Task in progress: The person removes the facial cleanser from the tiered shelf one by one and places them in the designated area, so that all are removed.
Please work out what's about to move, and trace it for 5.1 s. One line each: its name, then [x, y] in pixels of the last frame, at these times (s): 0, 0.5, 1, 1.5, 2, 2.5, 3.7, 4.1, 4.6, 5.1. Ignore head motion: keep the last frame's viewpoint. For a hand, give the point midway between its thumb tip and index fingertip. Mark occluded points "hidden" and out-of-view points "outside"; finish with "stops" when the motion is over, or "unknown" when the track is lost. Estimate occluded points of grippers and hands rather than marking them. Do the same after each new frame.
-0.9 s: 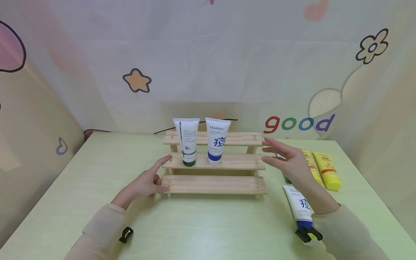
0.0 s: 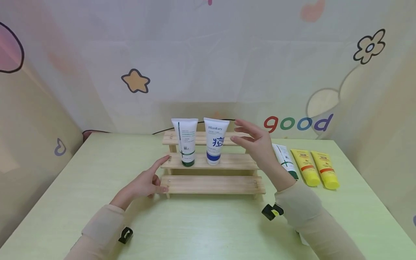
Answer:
white Hankey cleanser tube with blue band: [215, 141] [215, 141] [216, 141] [224, 143] [244, 150] [271, 158] [323, 199] [323, 210] [323, 214] [323, 213]
right hand: [234, 128] [224, 125] [225, 125] [235, 126] [254, 130] [279, 137] [318, 170] [318, 181] [317, 186] [324, 183]

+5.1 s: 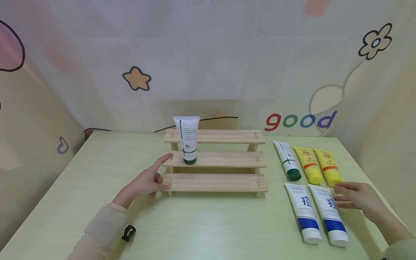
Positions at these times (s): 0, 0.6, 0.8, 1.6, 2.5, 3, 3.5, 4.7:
right hand: [328, 181] [310, 164] [300, 159] [251, 147] [210, 131] [196, 127] [197, 128] unknown

